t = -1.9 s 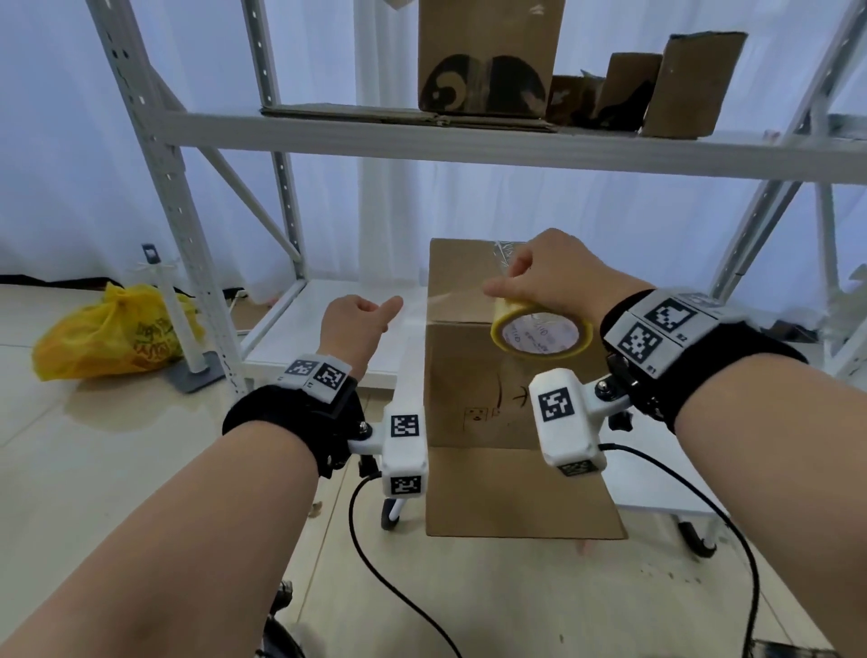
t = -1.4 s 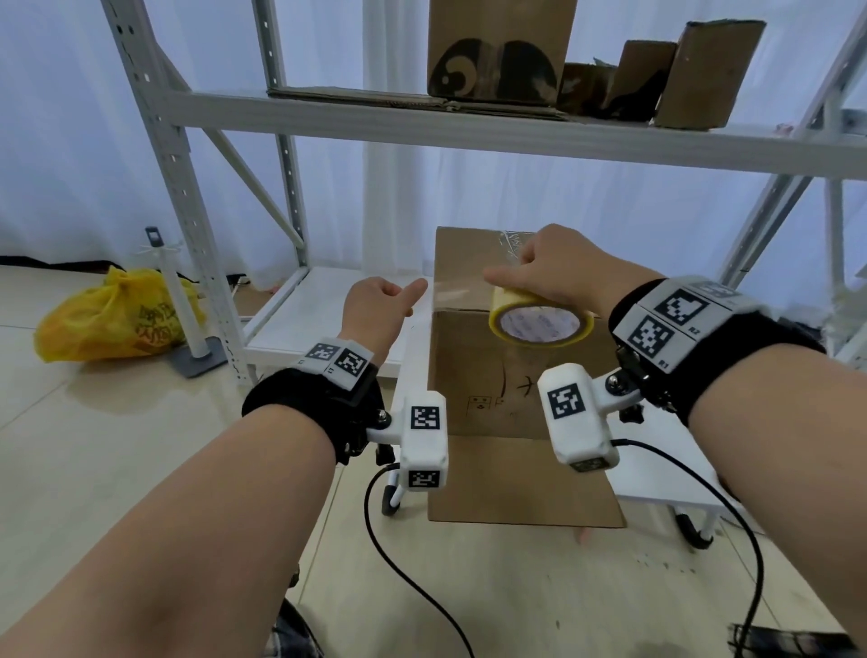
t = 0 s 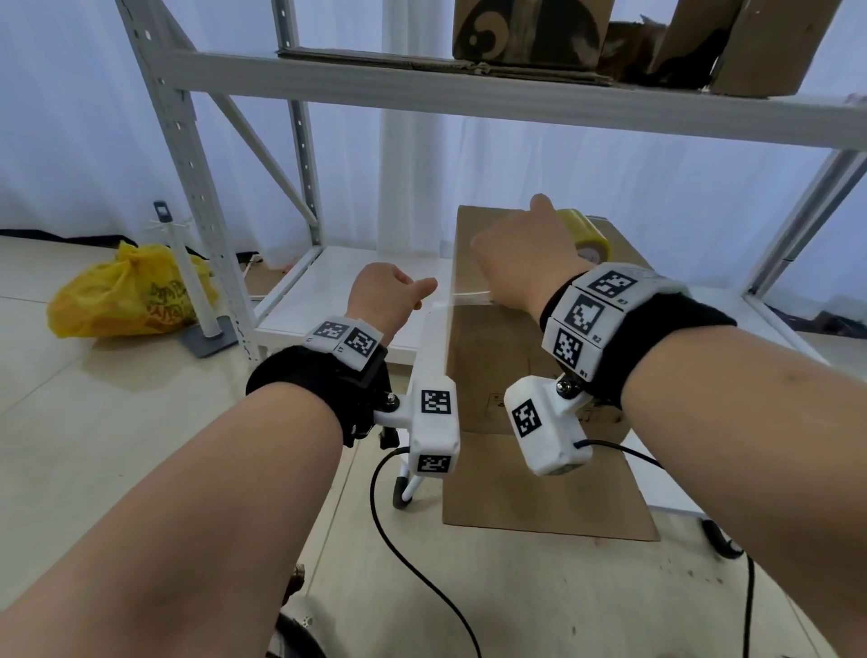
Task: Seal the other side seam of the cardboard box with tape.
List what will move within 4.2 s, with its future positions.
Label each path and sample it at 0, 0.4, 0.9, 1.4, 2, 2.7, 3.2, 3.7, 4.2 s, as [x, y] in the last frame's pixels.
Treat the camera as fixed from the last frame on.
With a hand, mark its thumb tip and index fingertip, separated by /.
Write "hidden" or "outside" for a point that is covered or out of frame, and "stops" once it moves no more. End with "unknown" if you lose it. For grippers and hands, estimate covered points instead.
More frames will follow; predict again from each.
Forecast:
yellowish roll of clear packing tape: [580, 240] [573, 241] [590, 236] [557, 259] [526, 264] [526, 269] [506, 267] [513, 267] [520, 266]
left hand: [430, 277]/[415, 296] [431, 284]/[417, 304] [428, 251]/[412, 272] [430, 270]/[418, 288] [418, 272]/[406, 290] [430, 272]/[409, 290] [424, 272]/[405, 287] [426, 294]/[411, 312] [421, 268]/[403, 281]
right hand: [499, 257]/[500, 271] [493, 262]/[496, 274] [503, 252]/[503, 257] [517, 247]/[567, 207] [484, 262]/[534, 204] [492, 257]/[519, 208] [477, 266]/[501, 216] [475, 261]/[505, 211] [488, 258]/[518, 213]

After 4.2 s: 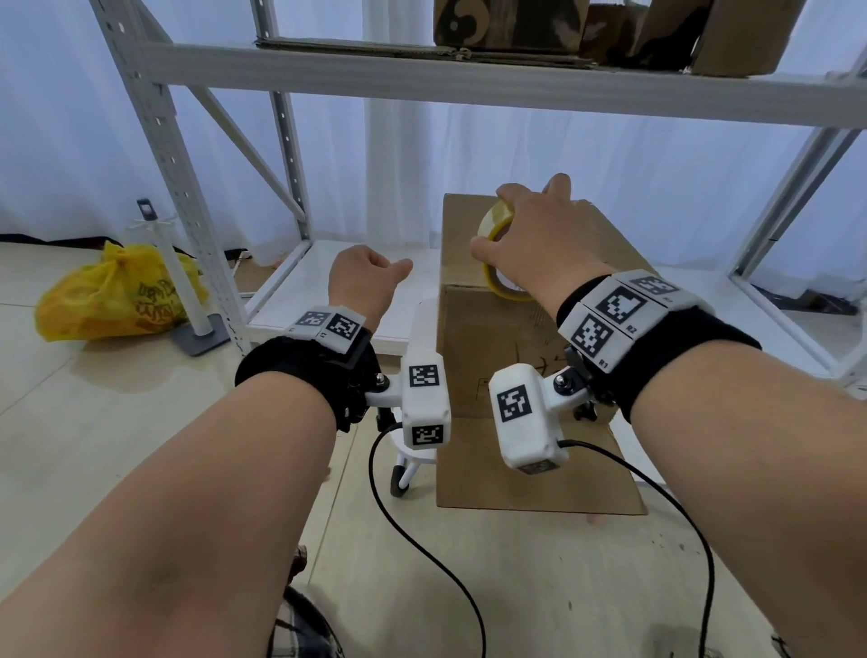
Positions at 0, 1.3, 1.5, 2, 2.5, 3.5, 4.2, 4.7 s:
yellowish roll of clear packing tape: [505, 251] [499, 256] [500, 254] [506, 253] [522, 249] [526, 249] [524, 250] [524, 229]
left hand: [407, 256]/[390, 270] [437, 304]/[425, 324] [423, 314]/[415, 335] [433, 319]/[444, 317] [434, 310]/[443, 261] [454, 299]/[449, 283] [453, 298]/[460, 291] [456, 291]/[464, 272]
right hand: [473, 243]/[502, 198] [466, 252]/[492, 204] [466, 253]/[491, 202] [472, 248]/[502, 199] [501, 221]/[525, 194] [502, 222]/[529, 190] [502, 215]/[536, 193] [492, 204]/[548, 174]

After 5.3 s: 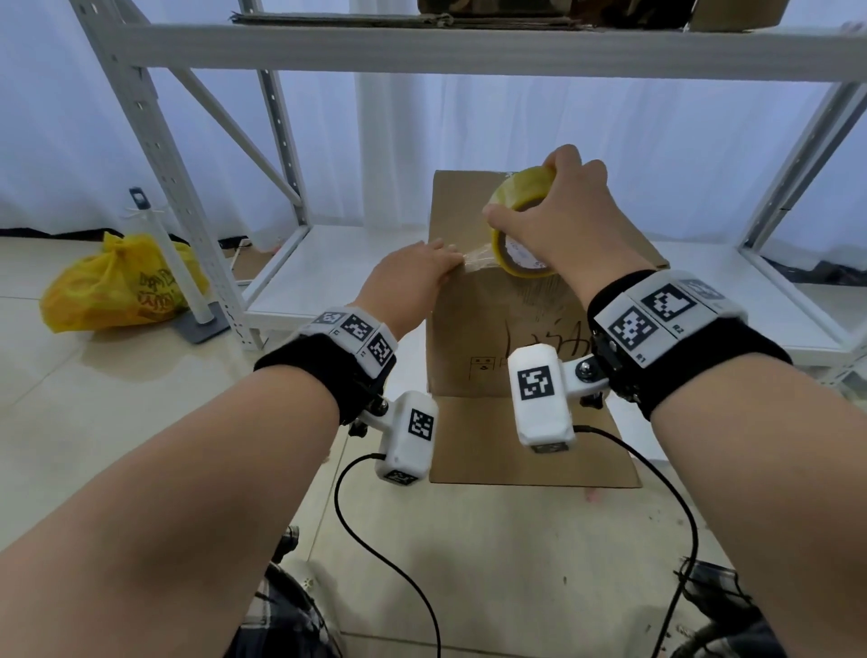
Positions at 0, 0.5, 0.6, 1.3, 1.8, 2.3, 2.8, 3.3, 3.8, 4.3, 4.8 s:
yellowish roll of clear packing tape: [526, 222] [532, 221] [531, 221] [580, 222] [577, 222] [587, 220] [573, 227] [560, 228] [553, 226] [578, 216] [607, 228]
left hand: [447, 263]/[462, 264] [460, 269]/[478, 257] [457, 268]/[472, 261] [488, 280]/[498, 257] [470, 286]/[474, 252] [485, 278]/[495, 246] [472, 272]/[477, 257] [480, 282]/[489, 248] [478, 285]/[488, 249] [485, 291]/[489, 241] [499, 291]/[497, 247]
right hand: [488, 205]/[541, 167] [497, 195]/[568, 171] [497, 194]/[568, 166] [553, 198]/[605, 166] [550, 192]/[606, 167] [585, 192]/[602, 217] [596, 231]/[606, 260] [597, 205]/[606, 180] [536, 195]/[578, 170] [540, 204]/[610, 160] [569, 229]/[629, 176]

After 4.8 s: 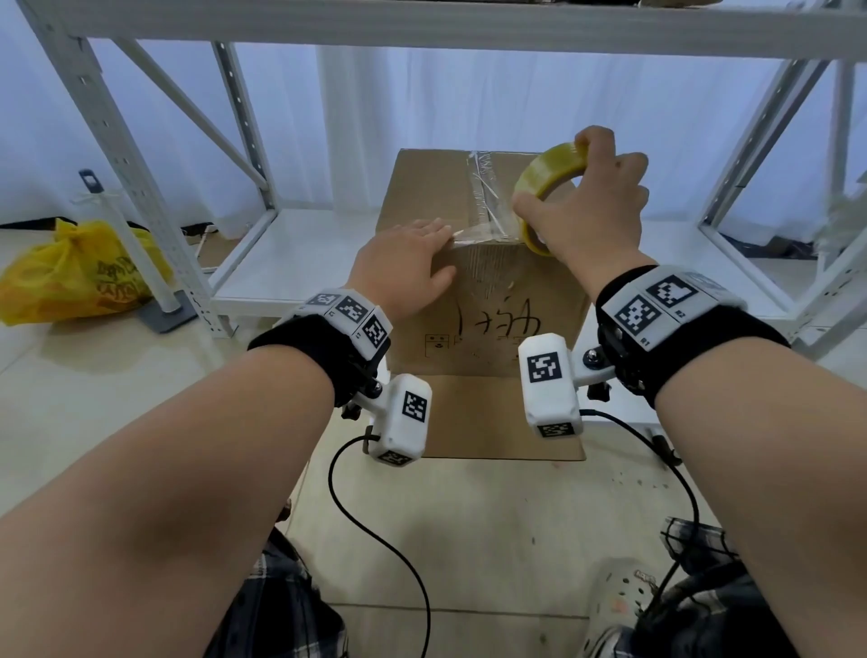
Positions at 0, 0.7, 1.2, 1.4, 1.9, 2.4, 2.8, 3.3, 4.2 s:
yellowish roll of clear packing tape: [555, 198] [557, 199] [581, 172] [581, 187] [601, 189] [598, 195] [596, 197] [583, 196] [608, 173]
left hand: [456, 262]/[454, 220] [442, 257]/[441, 240] [450, 271]/[448, 226] [452, 271]/[448, 225] [456, 270]/[448, 223] [522, 272]/[501, 218] [498, 268]/[494, 223] [449, 255]/[440, 237] [495, 275]/[500, 221]
right hand: [519, 199]/[575, 146] [519, 182]/[595, 149] [534, 173]/[619, 124] [535, 188]/[618, 137] [558, 198]/[636, 140] [557, 191]/[628, 148] [552, 196]/[635, 148] [543, 190]/[622, 165] [573, 173]/[650, 128]

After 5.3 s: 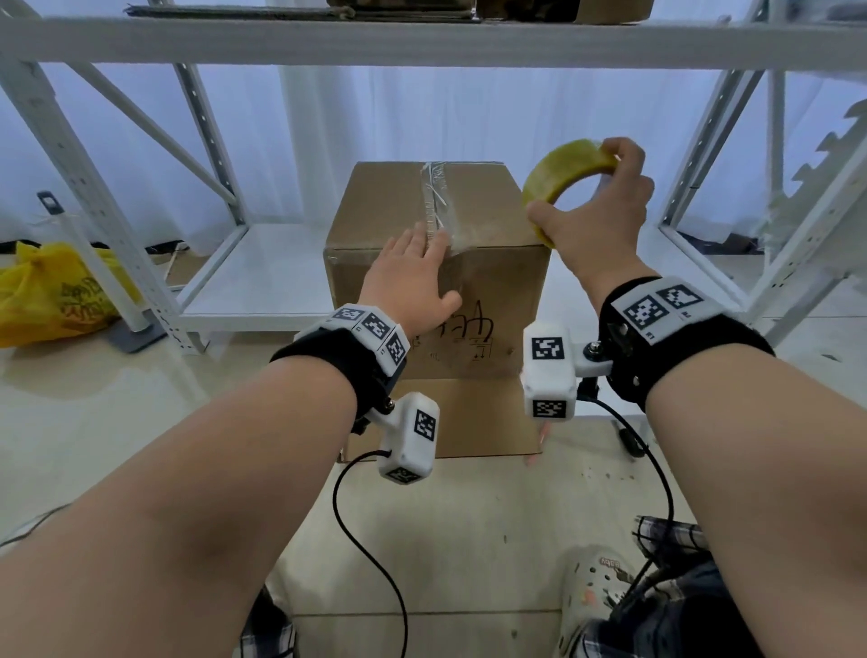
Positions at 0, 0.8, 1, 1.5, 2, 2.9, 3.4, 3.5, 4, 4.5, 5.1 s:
yellowish roll of clear packing tape: [570, 191] [565, 203] [567, 202] [572, 202] [599, 202] [602, 244] [600, 185] [600, 182] [598, 253] [600, 256] [594, 297]
left hand: [457, 286]/[446, 224] [407, 270]/[393, 239] [440, 279]/[433, 228] [484, 275]/[484, 224] [483, 281]/[495, 229] [498, 283]/[504, 230] [500, 287]/[499, 226] [500, 291]/[498, 227] [520, 287]/[525, 233] [533, 287]/[543, 226] [535, 277]/[542, 222]
right hand: [533, 207]/[601, 151] [532, 214]/[593, 162] [535, 195]/[594, 160] [528, 195]/[604, 168] [559, 211]/[637, 158] [563, 243]/[634, 214] [559, 211]/[635, 154] [559, 213]/[635, 151] [557, 245]/[628, 225] [589, 216]/[626, 235] [576, 258]/[609, 267]

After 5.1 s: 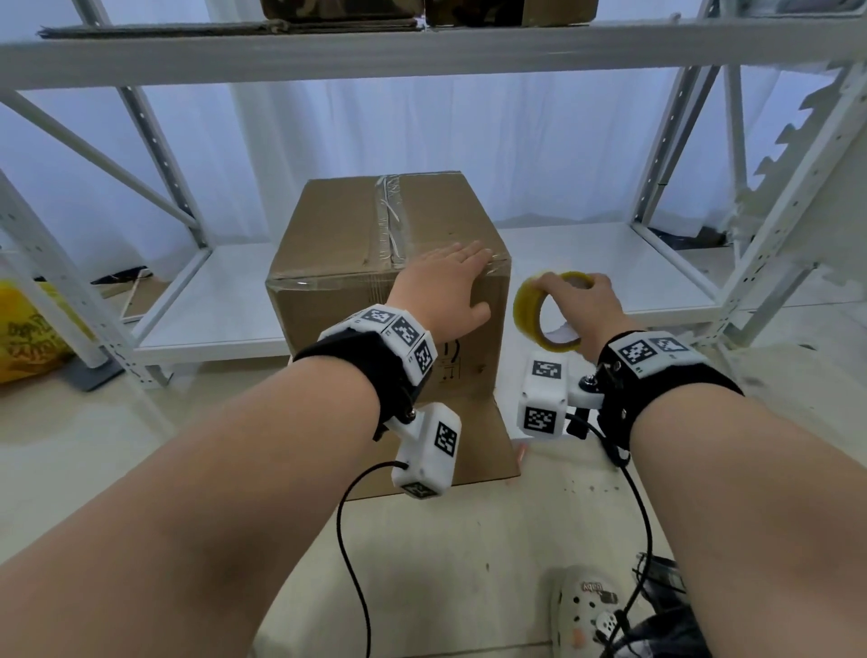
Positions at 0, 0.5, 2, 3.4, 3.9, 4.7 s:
yellowish roll of clear packing tape: [555, 311] [529, 314] stops
left hand: [488, 296]/[492, 237] [457, 289]/[460, 246] [273, 291]/[278, 293] [289, 285]/[294, 260] [334, 284]/[325, 266] [383, 270]/[389, 253]
right hand: [532, 273]/[570, 278] [491, 266]/[478, 234] [321, 298]/[321, 299] [342, 297]/[337, 252] [354, 271]/[352, 258] [433, 284]/[434, 268]

